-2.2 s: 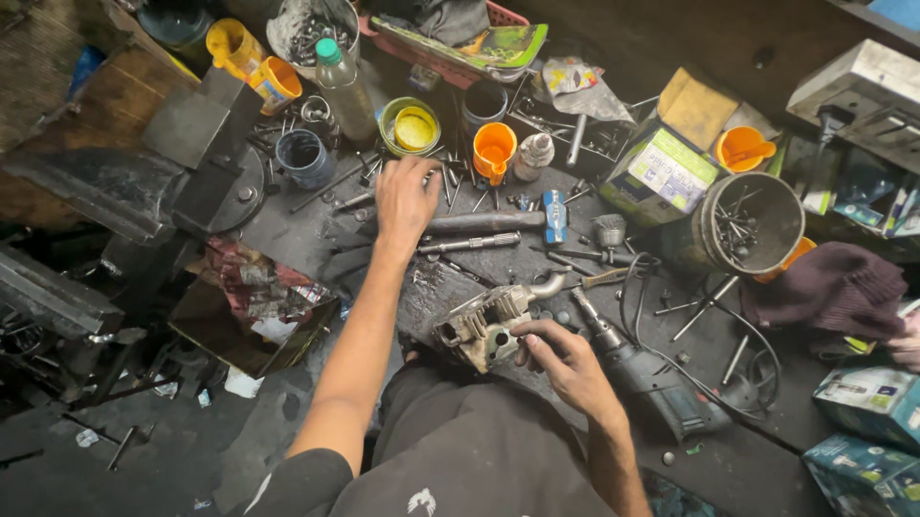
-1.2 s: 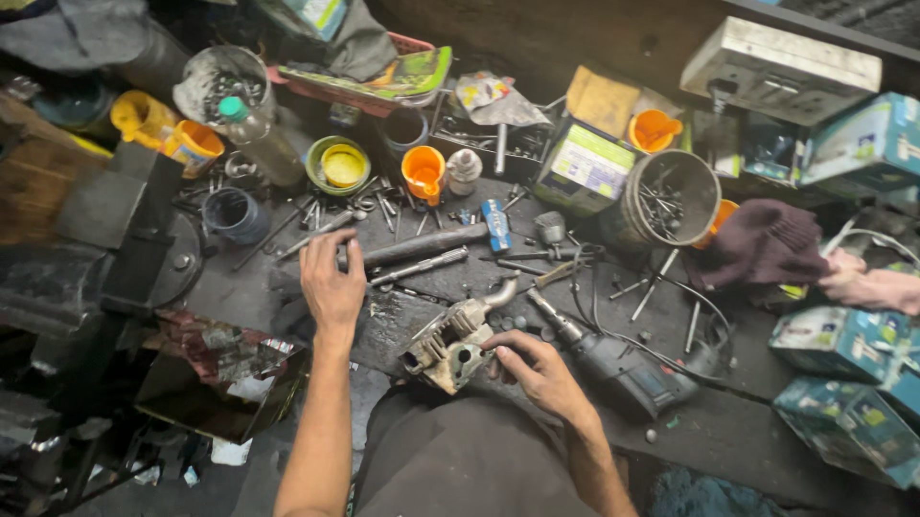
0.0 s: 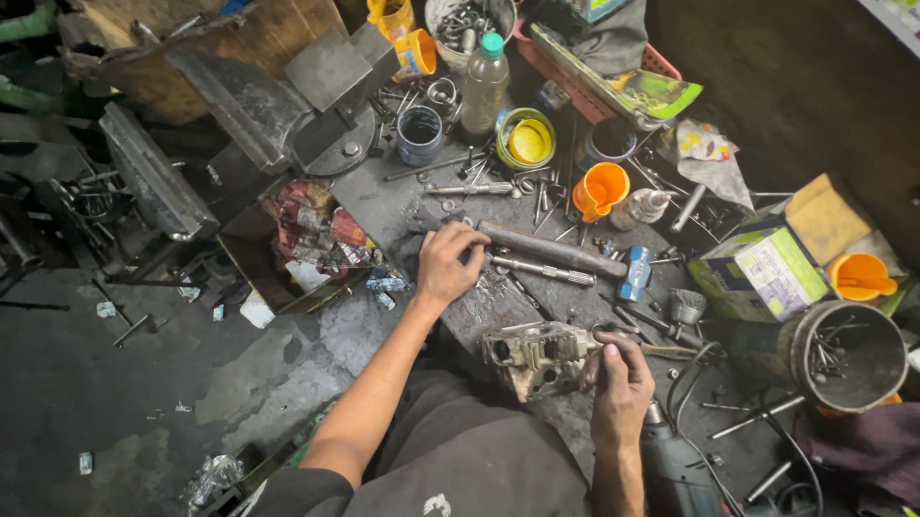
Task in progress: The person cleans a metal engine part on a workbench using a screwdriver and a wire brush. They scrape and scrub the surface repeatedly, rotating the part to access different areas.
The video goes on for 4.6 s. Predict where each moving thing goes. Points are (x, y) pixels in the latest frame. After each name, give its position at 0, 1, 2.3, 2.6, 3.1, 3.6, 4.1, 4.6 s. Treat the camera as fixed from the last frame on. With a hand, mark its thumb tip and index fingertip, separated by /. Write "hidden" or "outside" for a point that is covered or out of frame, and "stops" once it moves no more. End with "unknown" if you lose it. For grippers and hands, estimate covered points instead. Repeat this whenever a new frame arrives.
metal engine cylinder head with curved pipe: (543, 359) (569, 371) (561, 369) stops
steel-handled screwdriver: (471, 190) hidden (624, 448) (636, 449) (589, 427) (602, 450) (602, 439) (585, 429)
left hand: (479, 238)/(482, 234) (582, 302)/(596, 288) (566, 354)/(580, 337) (568, 354)/(580, 343) stops
right hand: (611, 348)/(598, 336) (650, 395)/(643, 363) (594, 439)/(608, 421) (602, 443)/(616, 424) (591, 448)/(604, 435) (578, 449)/(594, 432) stops

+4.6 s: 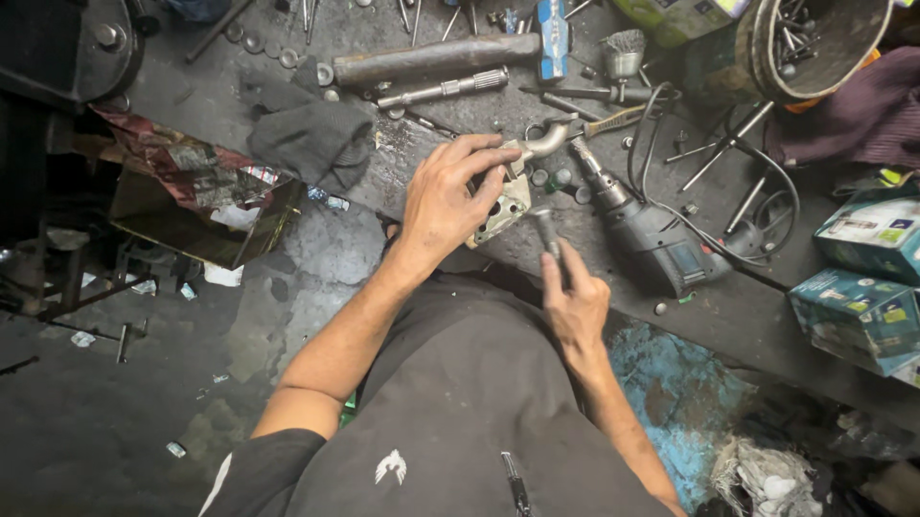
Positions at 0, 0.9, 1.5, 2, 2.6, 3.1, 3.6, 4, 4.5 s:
steel-handled screwdriver: (549, 240) (553, 257) (555, 226) (571, 241) (571, 223) (548, 228) (544, 232) (555, 229) (582, 262)
right hand: (550, 260)/(562, 240) (532, 260)/(538, 242) (555, 250)/(555, 236) (544, 252)/(547, 238) (557, 239)/(558, 231) (545, 245)/(551, 241) (539, 250)/(544, 241) (551, 257)/(552, 245) (541, 256)/(545, 240)

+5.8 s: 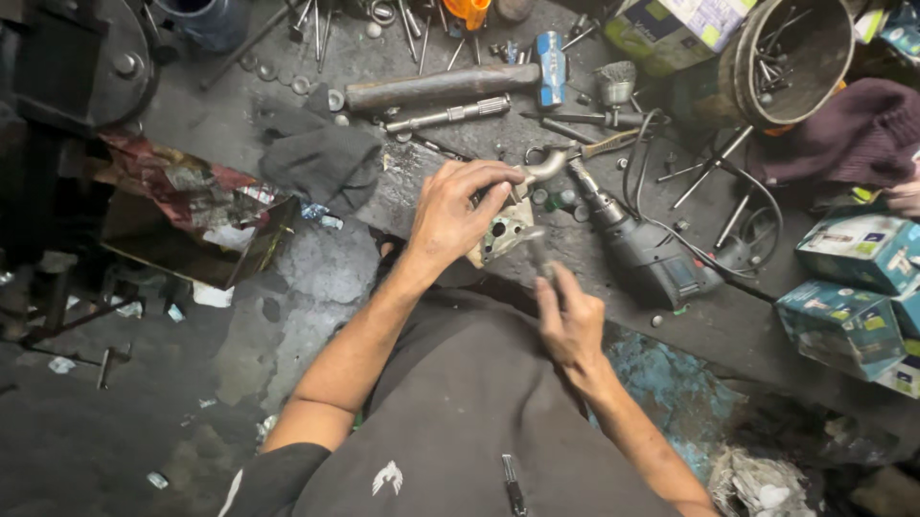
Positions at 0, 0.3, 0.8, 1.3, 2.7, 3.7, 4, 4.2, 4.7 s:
steel-handled screwdriver: (542, 258) (526, 263) (572, 268) (540, 261) (558, 304) (578, 303) (569, 281) (520, 277) (550, 274)
right hand: (547, 285)/(552, 265) (539, 287)/(546, 264) (559, 286)/(565, 259) (548, 289)/(553, 265) (544, 307)/(548, 291) (554, 308)/(559, 291) (562, 298)/(569, 280) (543, 301)/(548, 279) (553, 296)/(559, 276)

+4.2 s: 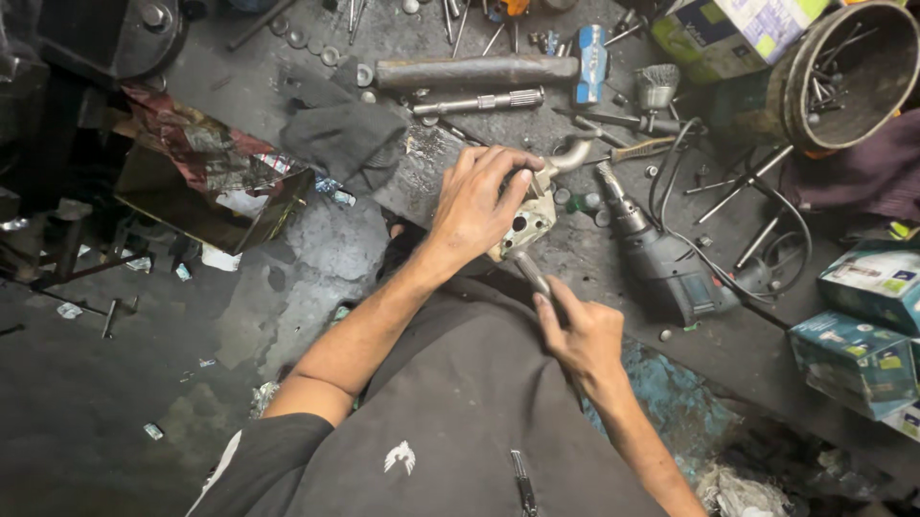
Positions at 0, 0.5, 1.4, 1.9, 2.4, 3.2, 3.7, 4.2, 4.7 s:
metal engine cylinder head with curved pipe: (516, 213) (517, 213) (515, 212) (516, 212) (515, 212) (516, 213) (518, 211) (534, 222) (534, 222)
steel-handled screwdriver: (533, 276) (565, 276) (532, 274) (544, 278) (569, 284) (532, 280) (550, 270) (521, 106) (403, 20)
small wire brush with yellowish handle: (641, 148) (641, 148) (641, 148) (641, 148) (641, 148) (641, 148) (641, 148) (641, 148) (675, 166)
left hand: (527, 176)/(535, 163) (528, 178)/(534, 165) (530, 173)/(537, 161) (529, 172)/(535, 161) (528, 172)/(536, 163) (528, 173)/(534, 164) (527, 173)/(534, 164) (533, 128)/(538, 85) (410, 28)/outside
right hand: (554, 302)/(562, 281) (565, 298)/(574, 278) (552, 300)/(557, 276) (550, 299)/(557, 277) (550, 297)/(554, 268) (547, 305)/(551, 279) (556, 292)/(565, 271) (526, 257)/(620, 187) (639, 159)/(634, 127)

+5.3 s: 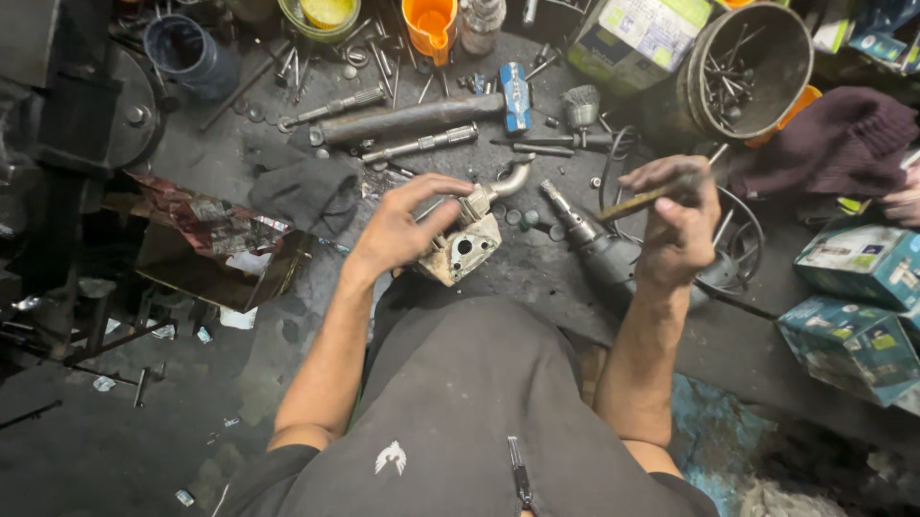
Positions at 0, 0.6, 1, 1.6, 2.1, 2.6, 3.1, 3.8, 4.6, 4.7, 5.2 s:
small wire brush with yellowish handle: (647, 197) (501, 278) (506, 284) (552, 254) (520, 287) stops
left hand: (458, 206)/(469, 188) (478, 208)/(488, 204) (479, 208)/(487, 193) (481, 208)/(488, 199) (476, 232)/(492, 207) (501, 274)/(492, 198) (495, 276)/(494, 210) (503, 266)/(495, 207) (505, 267)/(494, 210) (500, 274)/(495, 210) (501, 266)/(495, 213)
right hand: (654, 195)/(646, 173) (499, 282)/(500, 269) (487, 285)/(500, 280) (527, 251)/(537, 247) (504, 285)/(507, 265) (500, 289)/(510, 283) stops

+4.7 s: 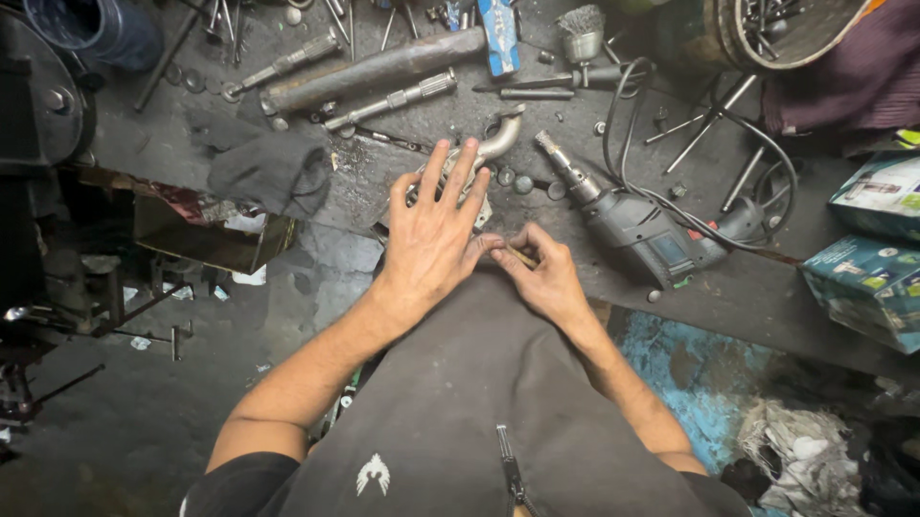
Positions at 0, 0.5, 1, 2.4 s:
left hand: (492, 242)/(481, 171) (493, 234)/(481, 176) (504, 217)/(482, 173) (498, 232)/(485, 183)
right hand: (497, 251)/(510, 249) (497, 245)/(509, 245) (501, 233)/(520, 236) (503, 244)/(506, 234)

